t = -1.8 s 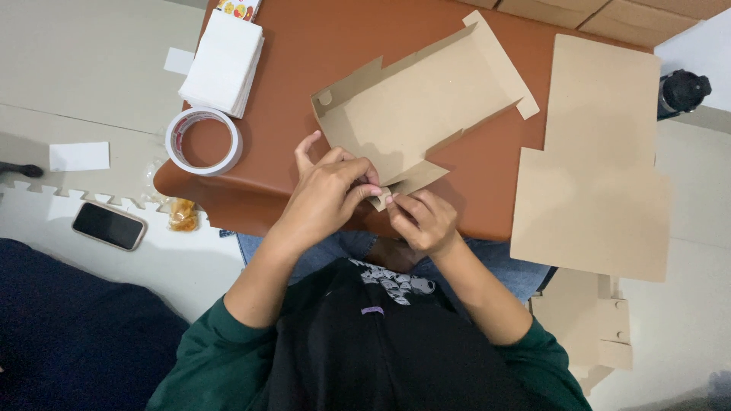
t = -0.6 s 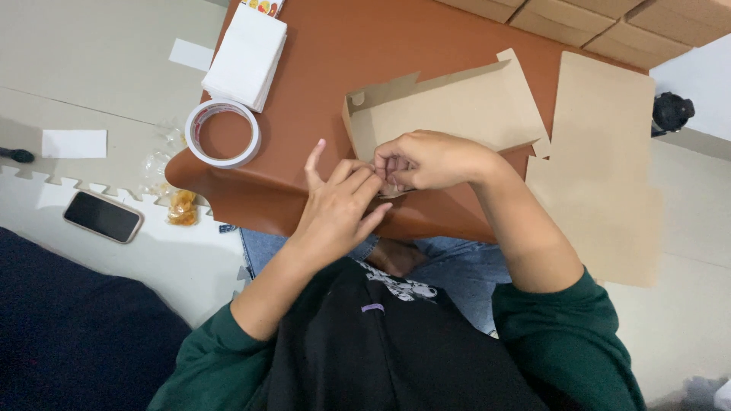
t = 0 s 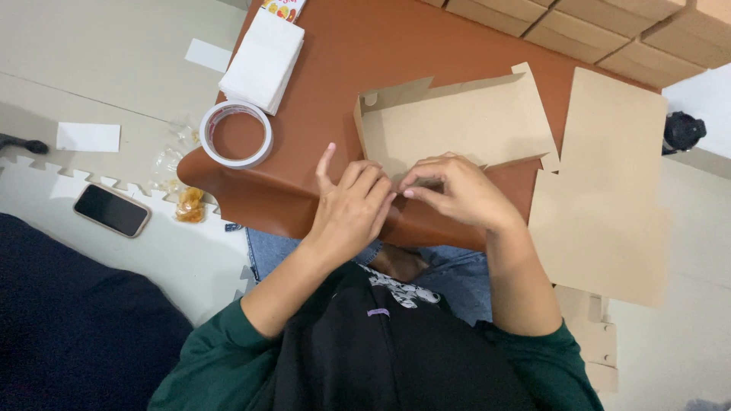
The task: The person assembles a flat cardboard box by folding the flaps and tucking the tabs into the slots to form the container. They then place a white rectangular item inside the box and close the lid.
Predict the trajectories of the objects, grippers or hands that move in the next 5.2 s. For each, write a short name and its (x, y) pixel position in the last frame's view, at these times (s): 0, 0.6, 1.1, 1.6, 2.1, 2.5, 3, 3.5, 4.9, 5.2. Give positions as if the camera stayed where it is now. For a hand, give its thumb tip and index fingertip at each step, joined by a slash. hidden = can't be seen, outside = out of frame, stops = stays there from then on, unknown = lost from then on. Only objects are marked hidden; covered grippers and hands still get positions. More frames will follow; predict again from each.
brown cardboard clamshell box: (455, 128) (453, 124) (451, 119) (443, 126) (453, 147) (453, 149) (451, 143) (454, 131) (464, 118) (456, 112)
left hand: (393, 192)/(386, 191) (426, 189)/(422, 180) (424, 180)/(418, 182) (429, 181)/(419, 186) (425, 200)/(418, 208) (420, 202)/(417, 209) (419, 202)/(419, 208) (420, 194)/(421, 191) (360, 167)/(377, 158) (401, 205)/(425, 202)
right hand: (404, 193)/(402, 195) (490, 178)/(489, 158) (473, 160)/(474, 161) (447, 173)/(442, 173) (442, 188)/(437, 194) (438, 190)/(433, 194) (441, 190)/(435, 198) (439, 183)/(431, 189) (491, 155)/(489, 163) (450, 188)/(446, 156)

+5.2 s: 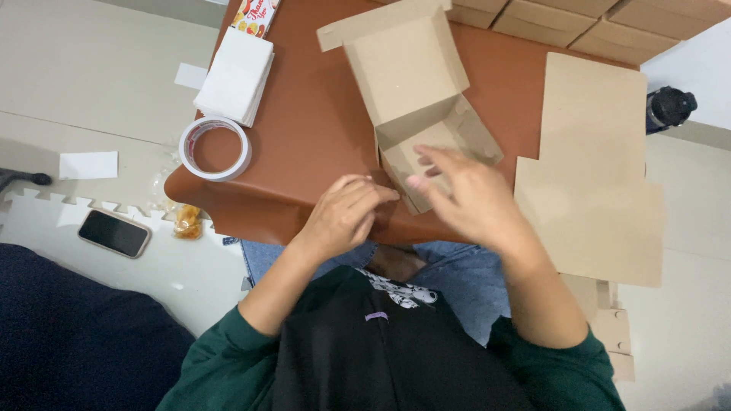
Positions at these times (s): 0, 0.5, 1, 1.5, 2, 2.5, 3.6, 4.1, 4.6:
brown cardboard clamshell box: (418, 107) (416, 119) (413, 124) (397, 123) (400, 117) (408, 111) stops
left hand: (375, 203)/(398, 197) (392, 168)/(381, 140) (394, 151)/(385, 140) (388, 166)/(382, 166) (404, 173)/(398, 176) (409, 165)/(408, 172) (397, 156)/(402, 174) (403, 157)/(404, 171) (399, 172)/(408, 159)
right hand: (419, 181)/(414, 151) (417, 184)/(405, 184) (437, 195)/(429, 197) (431, 188)/(423, 186) (416, 188)/(416, 186) (412, 188)/(413, 196) (414, 183)/(416, 200) (419, 179)/(417, 194) (421, 159)/(412, 143)

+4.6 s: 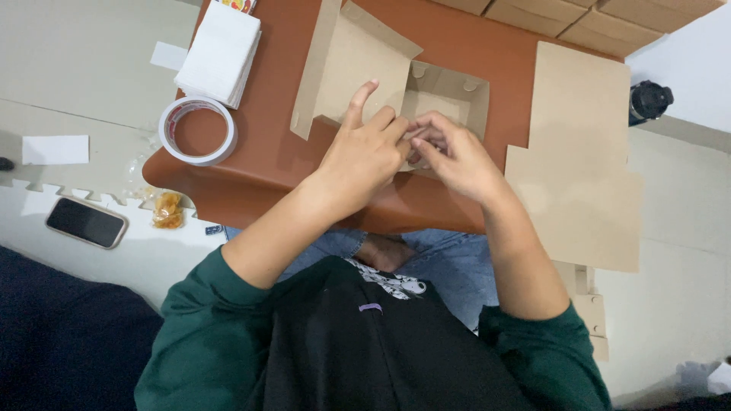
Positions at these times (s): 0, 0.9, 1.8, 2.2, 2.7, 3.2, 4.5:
brown cardboard clamshell box: (400, 94) (398, 93) (390, 117) (386, 118) (394, 118) (395, 118) (396, 107)
left hand: (392, 157)/(401, 144) (396, 151)/(400, 146) (341, 196)/(345, 180) (343, 179)/(344, 173) (337, 176)/(358, 160) (344, 176)/(341, 173) (352, 190)/(340, 183)
right hand: (415, 144)/(406, 128) (412, 172)/(405, 167) (358, 187)/(355, 182) (355, 177)/(350, 180) (352, 184)/(357, 203) (354, 177)/(357, 191) (356, 181)/(346, 185)

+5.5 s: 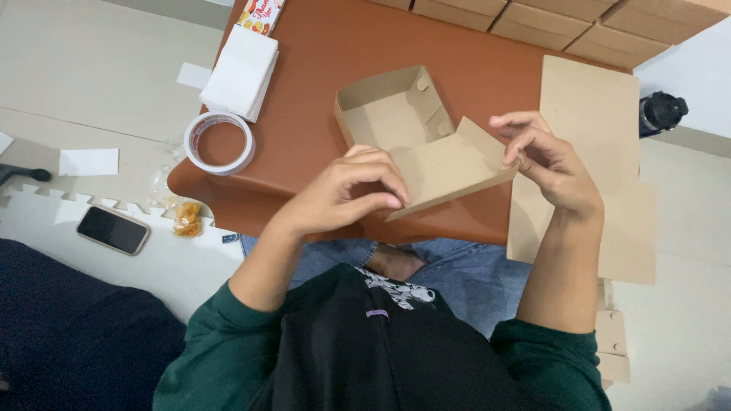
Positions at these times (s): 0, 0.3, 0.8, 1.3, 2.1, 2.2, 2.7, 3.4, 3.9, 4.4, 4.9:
brown cardboard clamshell box: (423, 142) (431, 137) (426, 136) (422, 134) (419, 133) (419, 131) (414, 129) (410, 127) (408, 126) (418, 117) (405, 97)
left hand: (402, 206)/(409, 202) (446, 200)/(443, 203) (445, 201)/(450, 199) (444, 212)/(442, 213) (444, 211)/(440, 219) (451, 218)/(442, 218) (443, 209)/(442, 212) (440, 206)/(433, 196) (446, 200)/(442, 191) (407, 174)/(402, 156) (400, 179)/(425, 181)
right hand: (507, 156)/(506, 162) (461, 236)/(471, 195) (465, 191)/(473, 204) (453, 200)/(449, 200) (457, 200)/(450, 201) (471, 201)/(456, 205) (462, 196)/(444, 196) (462, 190)/(439, 180) (458, 176)/(443, 180) (494, 147)/(498, 157) (465, 112)/(457, 79)

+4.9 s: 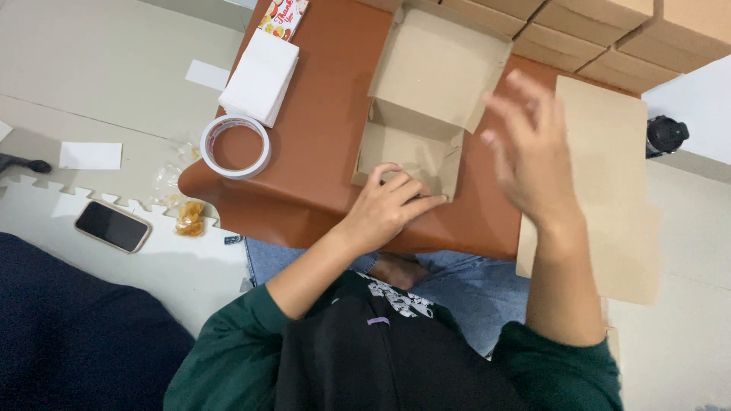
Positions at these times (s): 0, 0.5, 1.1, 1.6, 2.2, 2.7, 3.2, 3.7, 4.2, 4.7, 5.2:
brown cardboard clamshell box: (425, 112) (448, 110) (453, 108) (453, 108) (453, 108) (453, 108) (453, 108) (453, 108) (452, 111) (444, 147) (446, 142)
white folded napkin: (258, 75) (258, 75) (258, 75) (252, 66) (234, 60) (424, 128) (438, 151) (435, 144) (435, 144) hidden hidden
left hand: (418, 194)/(443, 197) (399, 182)/(403, 177) (366, 175)/(367, 149) (231, 131)/(227, 112) (231, 123)/(194, 84) (374, 128)/(356, 76) (399, 137)/(411, 139) (430, 95)/(421, 85) (402, 91)/(405, 86) (388, 118)/(408, 98) (385, 167)/(412, 132)
right hand: (489, 132)/(485, 100) (472, 191)/(472, 189) (426, 183)/(434, 170) (252, 114)/(251, 105) (253, 91)/(252, 91) (471, 150)/(467, 146) (459, 163)/(461, 168) (496, 114)/(500, 119) (501, 117)/(493, 104) (492, 148)/(489, 116) (479, 199)/(491, 155)

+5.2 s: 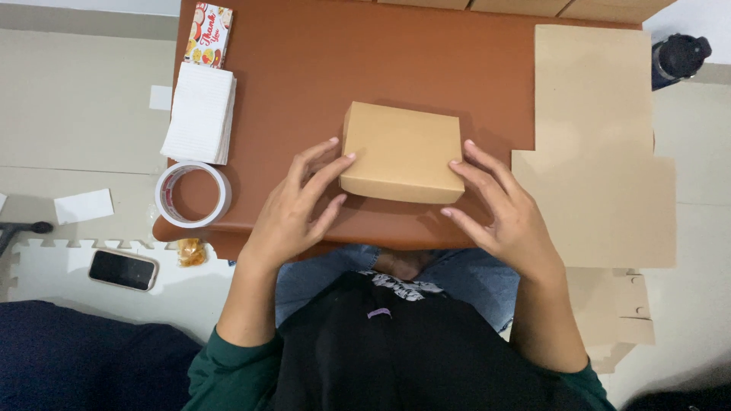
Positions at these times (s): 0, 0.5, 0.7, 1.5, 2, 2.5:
brown cardboard clamshell box: (402, 151) (400, 153) (400, 153) (402, 152) (463, 35) outside
left hand: (338, 197)/(354, 158) (342, 195)/(353, 173) (343, 195)/(353, 177) (359, 197)/(353, 183) (403, 93)/(396, 65) outside
right hand: (446, 210)/(450, 163) (449, 202)/(446, 176) (448, 200)/(446, 177) (432, 200)/(442, 181) (506, 104)/(522, 74) outside

